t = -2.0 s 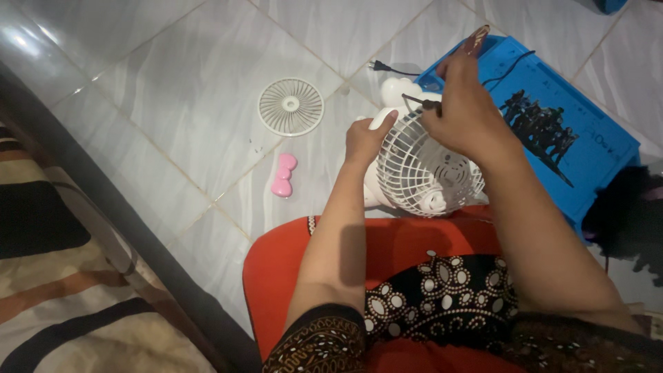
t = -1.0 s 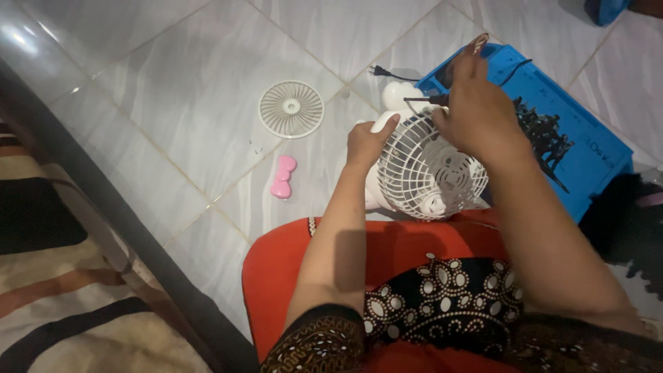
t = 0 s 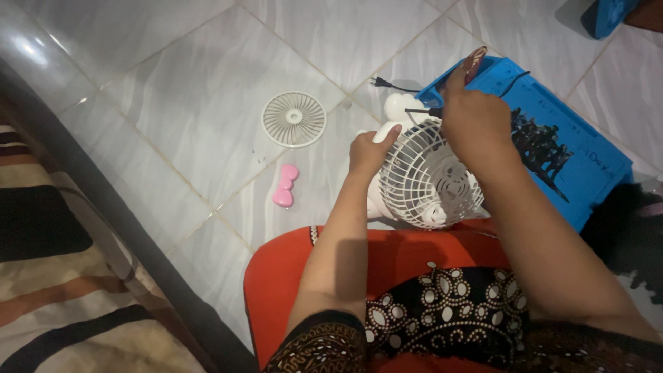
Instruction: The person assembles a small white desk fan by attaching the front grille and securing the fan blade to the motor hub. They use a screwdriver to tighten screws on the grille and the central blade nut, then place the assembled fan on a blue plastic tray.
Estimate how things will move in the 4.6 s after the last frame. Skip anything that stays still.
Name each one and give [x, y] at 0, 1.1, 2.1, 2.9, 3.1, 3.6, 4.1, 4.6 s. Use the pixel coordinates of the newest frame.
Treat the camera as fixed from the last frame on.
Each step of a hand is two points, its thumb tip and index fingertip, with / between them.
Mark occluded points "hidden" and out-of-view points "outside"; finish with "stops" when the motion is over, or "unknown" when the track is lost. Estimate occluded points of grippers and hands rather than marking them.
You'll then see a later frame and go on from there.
white cat-shaped desk fan: [425, 166] [437, 161] [437, 159] [436, 159] [436, 158] [434, 160] [434, 162] [427, 164]
purple-handled screwdriver: [435, 112] [450, 106] [462, 104] [455, 106] [459, 101] [456, 104] [472, 110] [462, 109]
left hand: [399, 129]/[388, 147] [415, 123]/[398, 137] [418, 123]/[400, 135] [415, 123]/[399, 138] [414, 121]/[399, 136] [410, 123]/[394, 139] [407, 126]/[394, 141] [404, 128]/[391, 141]
right hand: [450, 110]/[466, 75] [456, 97]/[472, 95] [482, 111]/[492, 97] [463, 94]/[484, 92] [482, 109]/[479, 79] [466, 111]/[470, 82] [487, 106]/[503, 97] [467, 116]/[484, 100]

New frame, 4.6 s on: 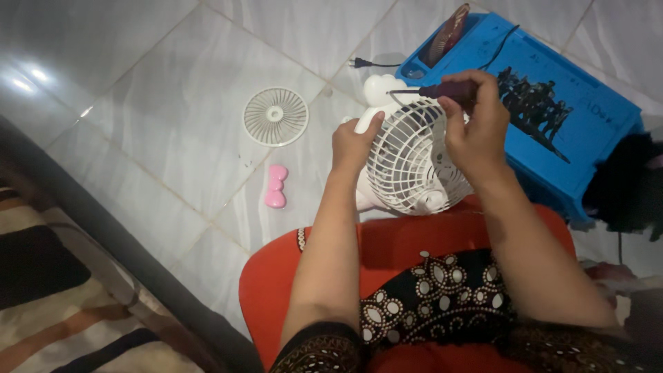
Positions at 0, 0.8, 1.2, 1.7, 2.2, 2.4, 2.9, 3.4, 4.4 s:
purple-handled screwdriver: [435, 91] [422, 91] [426, 92] [428, 91] [429, 86] [423, 92] [443, 88] [439, 96] [448, 100]
left hand: [382, 115]/[373, 130] [383, 116]/[375, 130] [385, 114]/[375, 129] [388, 113]/[375, 128] [390, 112]/[378, 125] stops
right hand: [442, 97]/[458, 78] [432, 84]/[451, 83] [435, 78]/[447, 50] [444, 90]/[444, 61] [451, 97]/[447, 75] [438, 94]/[441, 88] [458, 104]/[466, 79] [472, 117]/[460, 93] [452, 107]/[469, 88]

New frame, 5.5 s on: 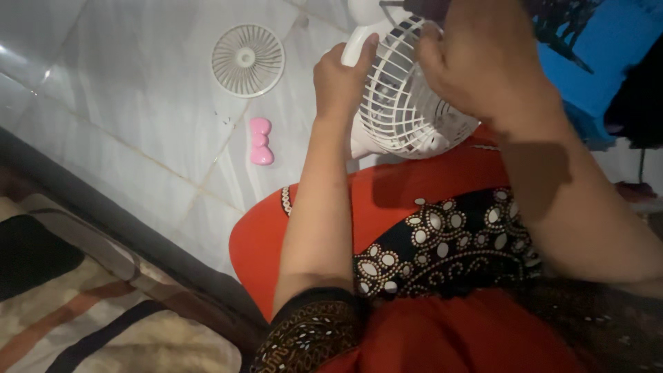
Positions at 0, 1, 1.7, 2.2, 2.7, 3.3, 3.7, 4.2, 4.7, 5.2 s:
white cat-shaped desk fan: [406, 81] [409, 84] [443, 71] [443, 50] [445, 27] [428, 24] [408, 28] [416, 25] [419, 21] [408, 28]
purple-handled screwdriver: [420, 6] [425, 21] [501, 19] [530, 68] [469, 121] [467, 113] [465, 82] [467, 85] [462, 103] [465, 104]
left hand: [374, 39]/[365, 59] [377, 41]/[367, 58] [418, 39]/[402, 51] [438, 39]/[400, 25] [403, 78]/[355, 41] [392, 72]/[341, 37] [388, 62]/[341, 31] [386, 60]/[334, 26] [396, 61]/[340, 23] [402, 68]/[342, 24]
right hand: [431, 25]/[450, 22] [441, 43]/[443, 29] [535, 39]/[555, 34] [524, 89]/[553, 72] [495, 119]/[458, 126] [481, 117]/[465, 121] [465, 108]/[474, 89] [476, 109]/[469, 85] [473, 122]/[443, 111] [473, 99]/[456, 107]

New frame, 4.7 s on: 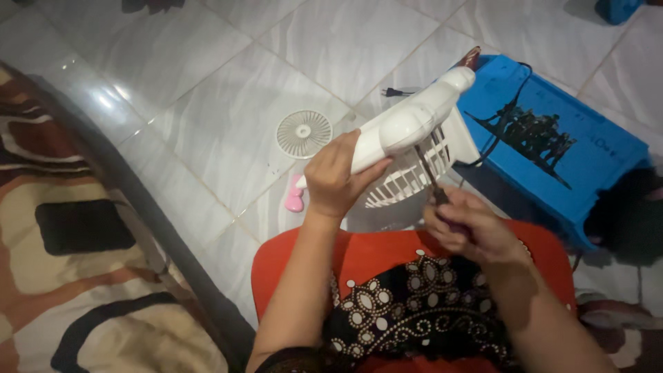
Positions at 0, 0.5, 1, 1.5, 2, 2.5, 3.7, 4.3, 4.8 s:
white cat-shaped desk fan: [406, 137] [399, 139] [384, 137] [380, 132] [394, 136] [382, 144] [557, 78] [558, 106] [539, 106]
purple-handled screwdriver: [438, 193] [442, 194] [442, 185] [439, 172] [439, 199] hidden [645, 156] [651, 158] [556, 149]
blue plastic tray table: [539, 140] [539, 140] [539, 140] [539, 140] [539, 140] [539, 140] [539, 140] [497, 163] [490, 166]
left hand: [391, 158]/[357, 131] [394, 162]/[357, 132] [392, 156]/[351, 127] [384, 151]/[345, 125] [389, 160]/[353, 125] [381, 166]/[366, 144] [463, 49]/[468, 32] [429, 125]/[408, 126] [418, 153]/[400, 137]
right hand: [445, 207]/[425, 196] [448, 191]/[436, 195] [450, 185]/[439, 194] [448, 187]/[444, 185] [459, 188]/[442, 227] [504, 83]/[476, 106] [577, 153]/[619, 139] [590, 153]/[623, 156] [547, 153]/[586, 113]

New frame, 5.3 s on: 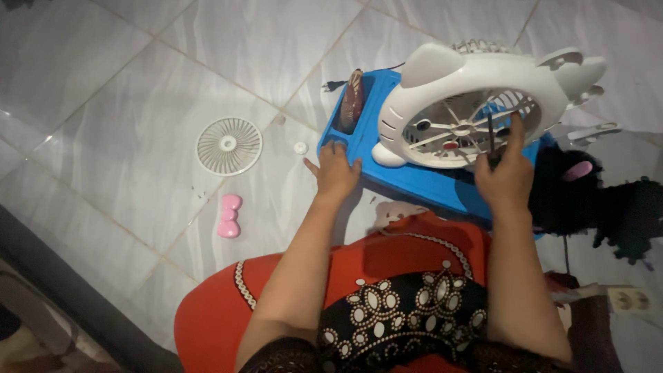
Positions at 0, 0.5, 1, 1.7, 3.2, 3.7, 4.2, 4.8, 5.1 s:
white cat-shaped desk fan: [474, 109] [467, 109] [458, 119] [432, 147] stops
purple-handled screwdriver: [492, 150] [488, 147] [478, 133] [416, 200] [523, 110] [333, 162] [338, 166] [329, 179] [315, 188]
round white fan grille: [229, 146] [229, 146] [229, 146] [229, 160] hidden [270, 215] stops
small white round knob: [300, 148] [300, 148] [300, 148] [300, 148] [300, 148] [300, 148] [307, 163] [314, 178] [312, 182]
small translucent plastic cap: [281, 119] [281, 119] [281, 119] [281, 119] [281, 119] [281, 119] [281, 119] [272, 149] [268, 163]
left hand: [359, 163]/[341, 145] [352, 160]/[338, 146] [315, 153]/[299, 146] [275, 179]/[249, 157] unknown
right hand: [483, 155]/[517, 116] [481, 151]/[491, 118] [477, 145]/[495, 116] [407, 204]/[405, 185] [494, 93]/[502, 82] [331, 171]/[333, 167] [329, 176]/[340, 160] [317, 188]/[323, 179] [312, 202]/[320, 187]

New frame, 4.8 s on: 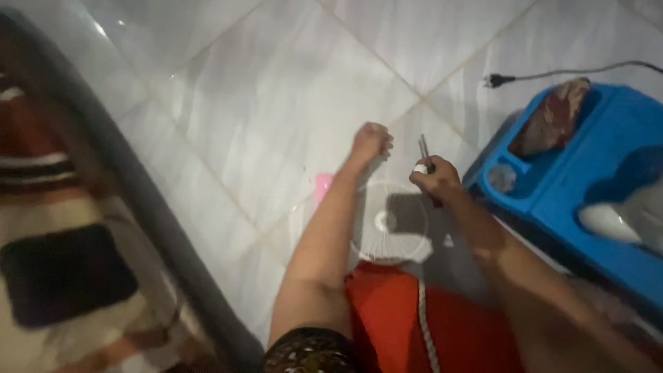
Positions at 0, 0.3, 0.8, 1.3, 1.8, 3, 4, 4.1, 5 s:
purple-handled screwdriver: [429, 169] [410, 177] outside outside outside outside outside outside outside
small white round knob: [420, 169] [420, 176] [422, 190] [425, 212] stops
small translucent plastic cap: [389, 136] [383, 148] [648, 161] outside outside outside outside outside outside
left hand: [385, 133]/[387, 135] [376, 129]/[390, 137] [641, 184]/[658, 137] outside outside outside outside outside [661, 209]/outside
right hand: [413, 177]/[420, 167] [404, 192]/[415, 175] outside/[658, 172] outside outside outside outside outside outside

